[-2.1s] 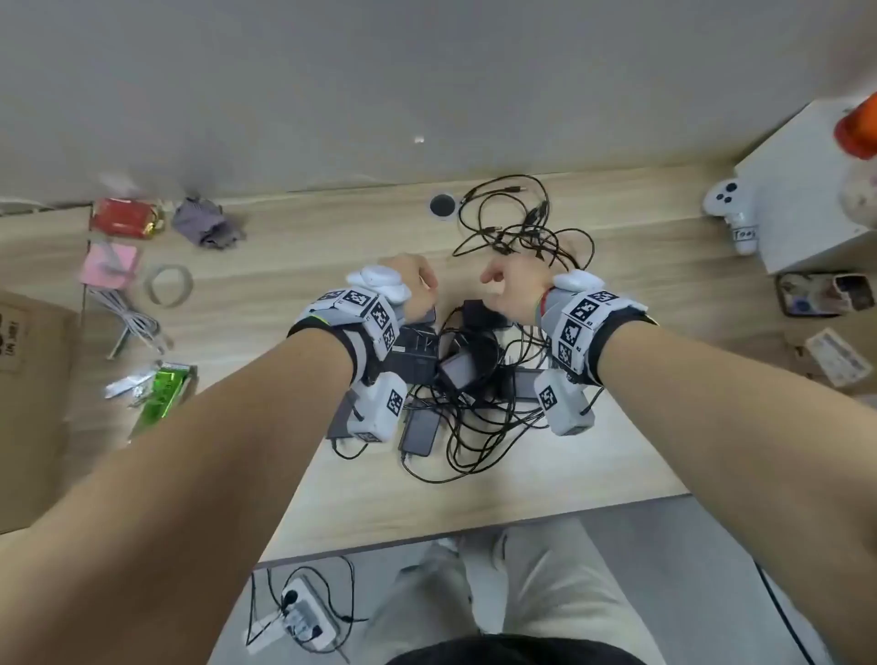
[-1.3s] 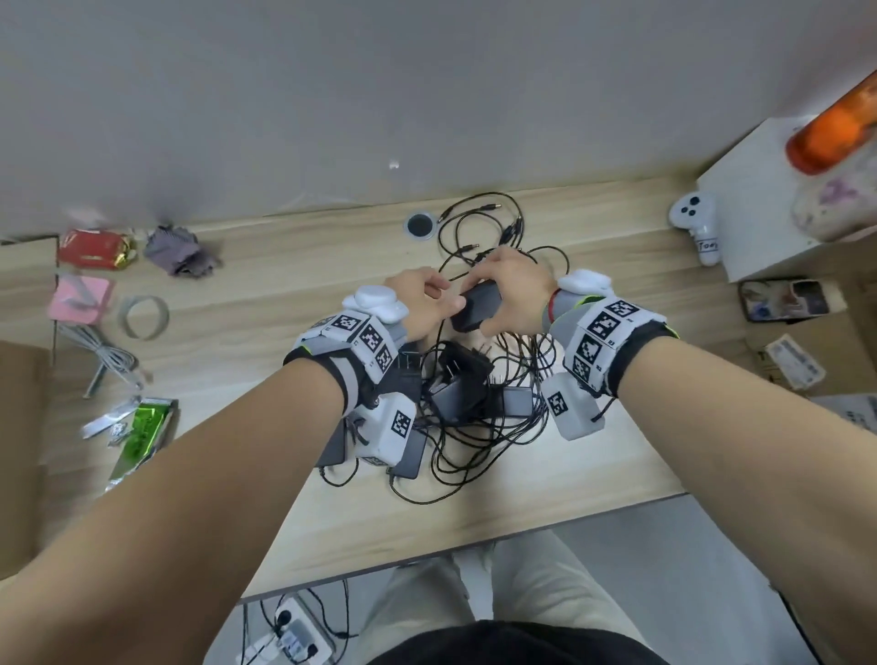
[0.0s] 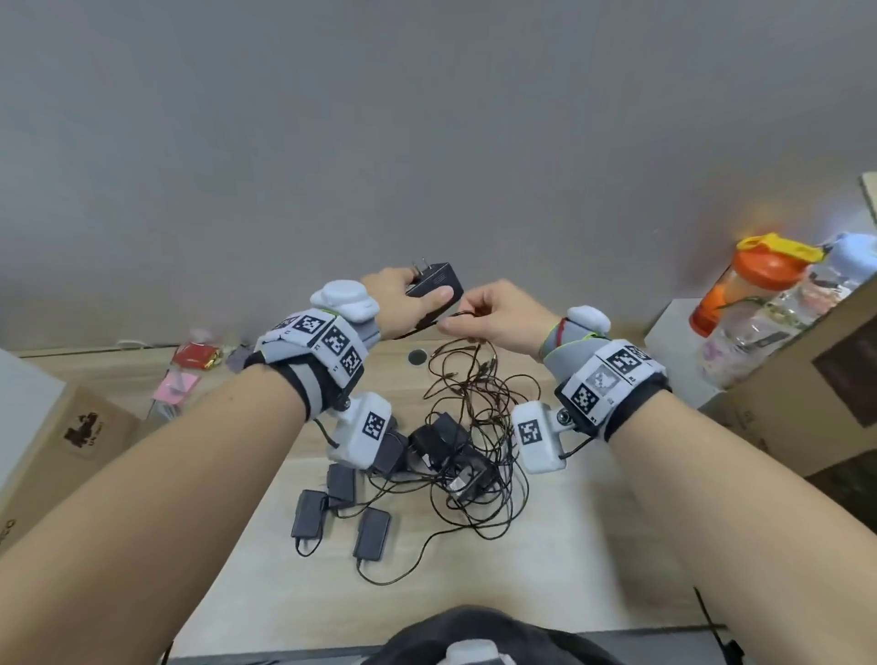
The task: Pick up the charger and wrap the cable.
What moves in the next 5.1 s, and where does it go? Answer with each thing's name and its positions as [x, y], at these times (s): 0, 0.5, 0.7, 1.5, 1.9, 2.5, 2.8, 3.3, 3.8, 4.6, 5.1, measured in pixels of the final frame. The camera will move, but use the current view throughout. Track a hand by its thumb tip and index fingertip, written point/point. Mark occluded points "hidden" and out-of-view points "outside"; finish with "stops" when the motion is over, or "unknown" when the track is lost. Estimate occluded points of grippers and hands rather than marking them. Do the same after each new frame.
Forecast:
black charger with cable: [434, 289] [420, 278] [412, 280] [402, 265] [394, 233] [364, 261] [395, 265] [397, 258] [395, 275] [387, 288] [401, 273]
left hand: [447, 289]/[426, 296] [447, 283]/[421, 283] [440, 319]/[418, 288] [425, 309]/[420, 293] [416, 279]/[404, 271] [387, 295]/[364, 276] [427, 278]/[398, 289] [418, 251]/[397, 270] [416, 259]/[403, 278] [408, 291]/[386, 283] [426, 275]/[403, 270]
right hand: [439, 324]/[467, 331] [451, 305]/[462, 294] [446, 321]/[453, 326] [453, 202]/[447, 226] [403, 354]/[401, 360] [470, 263]/[486, 288] [438, 316]/[442, 297] [405, 297]/[414, 326] [422, 260]/[428, 296] [418, 265]/[432, 279] [424, 262]/[428, 278]

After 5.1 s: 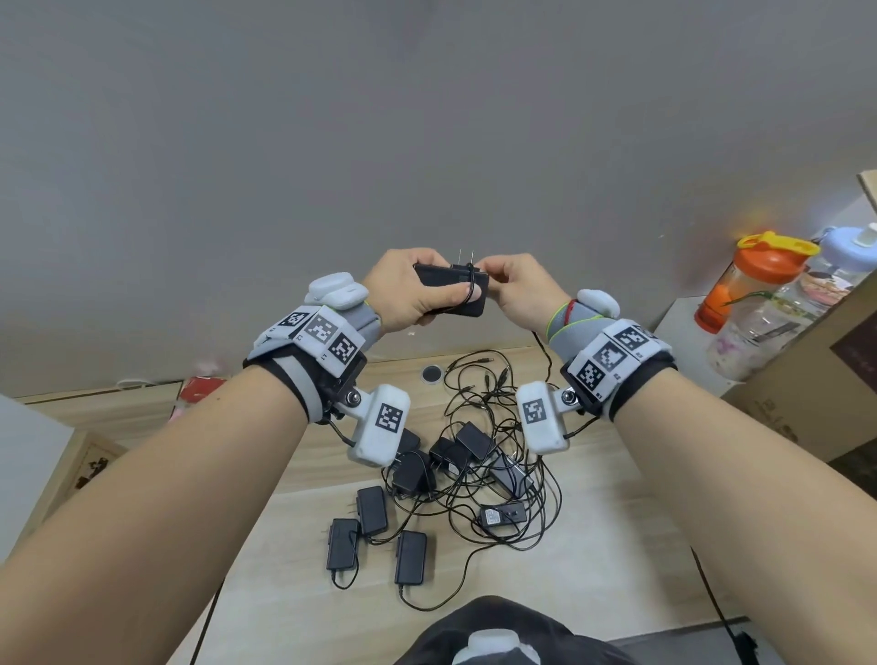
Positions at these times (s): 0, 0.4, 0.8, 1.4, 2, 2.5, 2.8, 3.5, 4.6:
black charger with cable: [451, 289] [428, 267] [428, 290] [465, 298] [432, 268] [456, 298] [470, 292] [433, 268] [459, 267]
left hand: [476, 289]/[448, 286] [451, 260]/[426, 264] [450, 289]/[427, 281] [486, 303]/[463, 296] [459, 260]/[429, 263] [477, 306]/[451, 292] [492, 297]/[465, 287] [465, 261]/[431, 263] [485, 266]/[450, 264]
right hand: [462, 278]/[465, 293] [445, 296]/[440, 316] [448, 280]/[455, 299] [475, 263]/[478, 284] [452, 295]/[452, 316] [479, 248]/[484, 264] [482, 254]/[484, 277] [456, 296]/[457, 313] [469, 279]/[468, 304]

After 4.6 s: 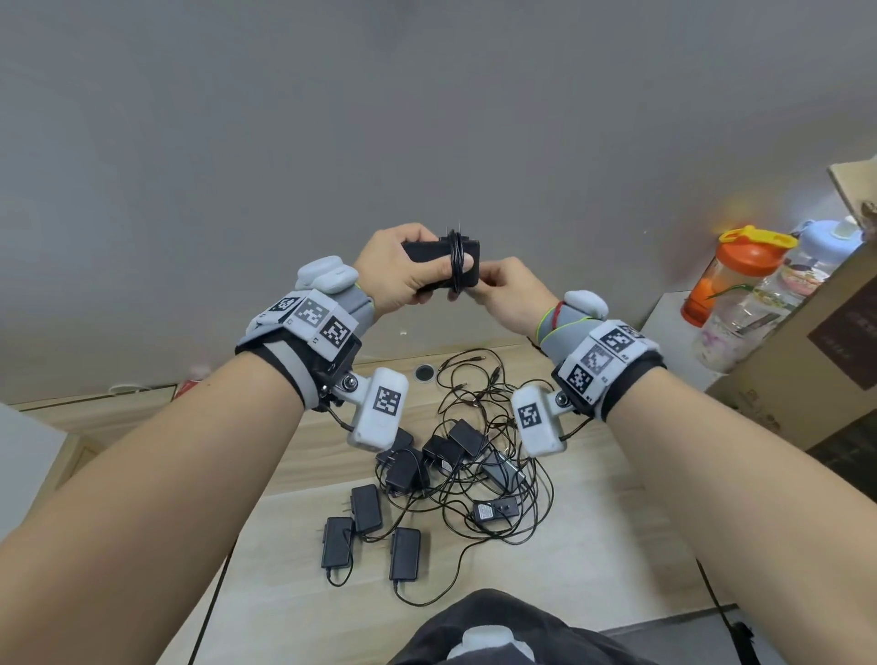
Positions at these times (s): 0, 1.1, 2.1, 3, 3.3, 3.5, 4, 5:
black charger with cable: [443, 263] [436, 295] [440, 271] [441, 272] [445, 271] [444, 279] [442, 281] [469, 311]
left hand: [467, 261]/[434, 260] [448, 305]/[440, 277] [439, 266]/[434, 257] [436, 254]/[439, 266] [438, 254]/[445, 258] [452, 238]/[450, 269] [455, 249]/[446, 278] [485, 293]/[476, 300]
right hand: [454, 275]/[454, 300] [448, 281]/[470, 292] [446, 271]/[466, 287] [452, 274]/[465, 283] [451, 267]/[472, 259] [442, 283]/[459, 257] [473, 265]/[477, 264] [490, 282]/[493, 294]

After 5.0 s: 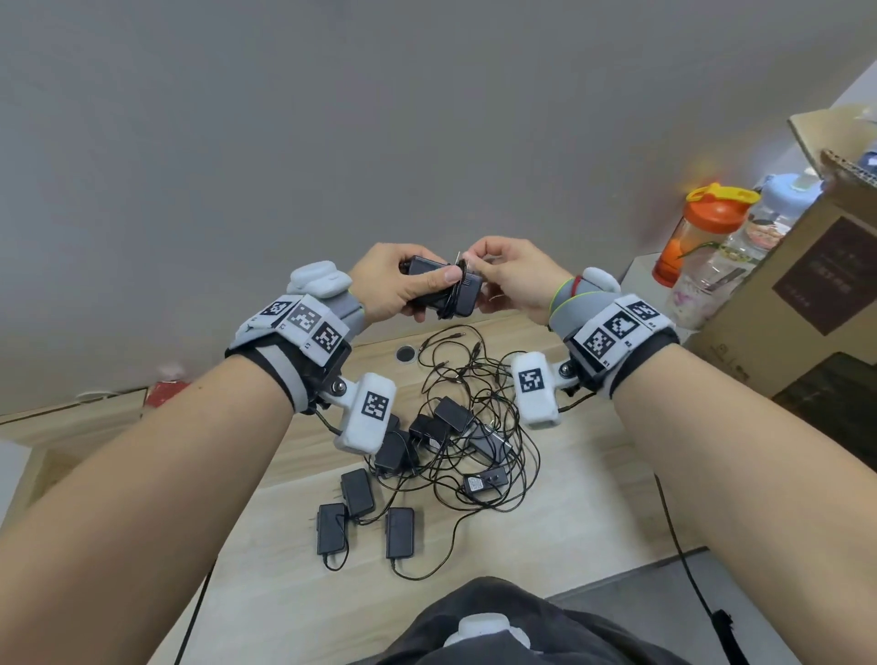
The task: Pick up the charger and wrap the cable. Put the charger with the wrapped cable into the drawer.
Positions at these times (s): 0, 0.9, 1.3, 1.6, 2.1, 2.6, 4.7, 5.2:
black charger with cable: [443, 285] [543, 399] [660, 504] [696, 575] [678, 635] [654, 635] outside outside
dark drawer with wooden front: hidden hidden hidden hidden [648, 569] [634, 569] [693, 658] [693, 658]
left hand: [458, 265]/[449, 274] [567, 364]/[540, 397] [682, 490]/[658, 495] [720, 568]/[683, 574] [690, 629]/[673, 631] [669, 627]/[654, 629] unknown
right hand: [462, 254]/[466, 266] [560, 372]/[539, 401] [679, 459]/[649, 505] [722, 540]/[714, 574] [673, 587]/[664, 561] [655, 570]/[644, 541] outside outside

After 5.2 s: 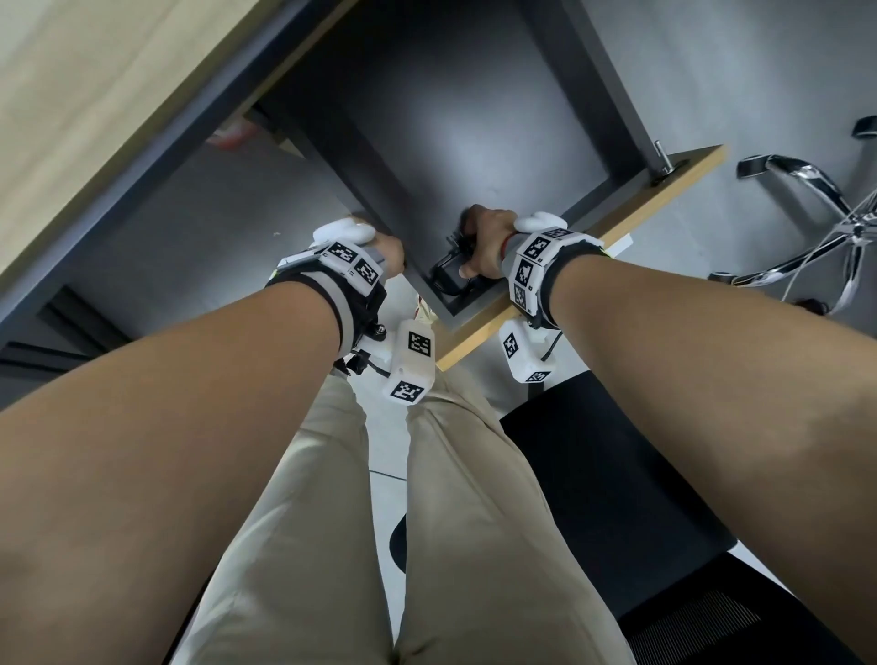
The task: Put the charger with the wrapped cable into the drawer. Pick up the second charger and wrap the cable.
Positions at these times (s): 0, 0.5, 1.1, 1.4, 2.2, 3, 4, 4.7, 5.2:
right hand: [463, 269]/[474, 233] [472, 203]/[472, 208] unknown

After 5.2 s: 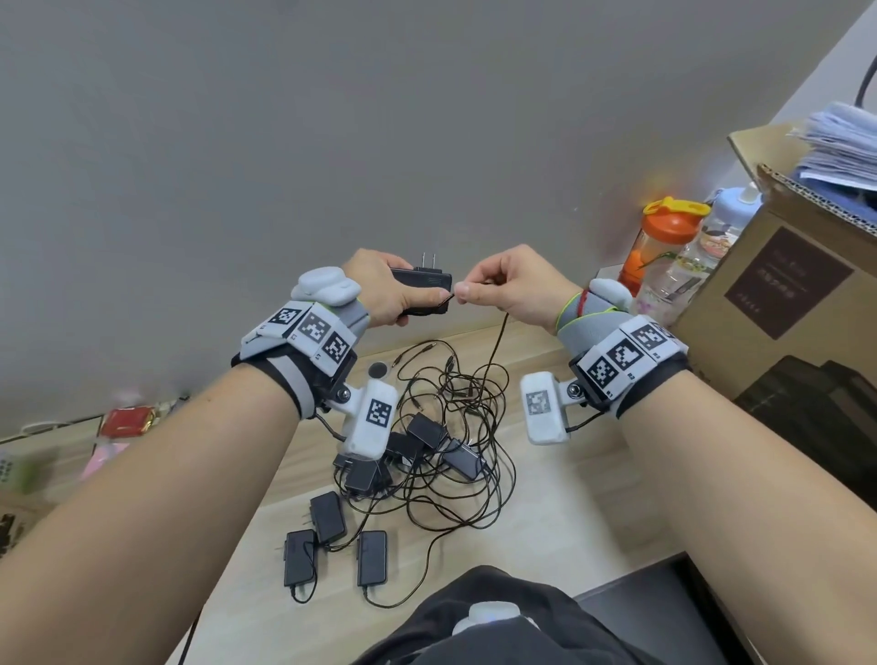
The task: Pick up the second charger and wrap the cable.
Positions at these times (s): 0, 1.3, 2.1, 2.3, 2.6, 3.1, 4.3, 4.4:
black charger with cable: [421, 291] [408, 264] [447, 283] [439, 260] [421, 246] [425, 273] [419, 277] [430, 287]
left hand: [452, 287]/[427, 284] [441, 262]/[412, 257] [473, 293]/[450, 279] [469, 263]/[435, 257] [442, 233]/[412, 241] [448, 272]/[421, 264] [443, 279]/[418, 267] [446, 290]/[424, 278]
right hand: [453, 286]/[463, 300] [433, 278]/[433, 300] [463, 245]/[471, 269] [456, 267]/[456, 293] [436, 279]/[427, 300] [453, 234]/[461, 246] [447, 267]/[451, 283] [452, 252]/[457, 266]

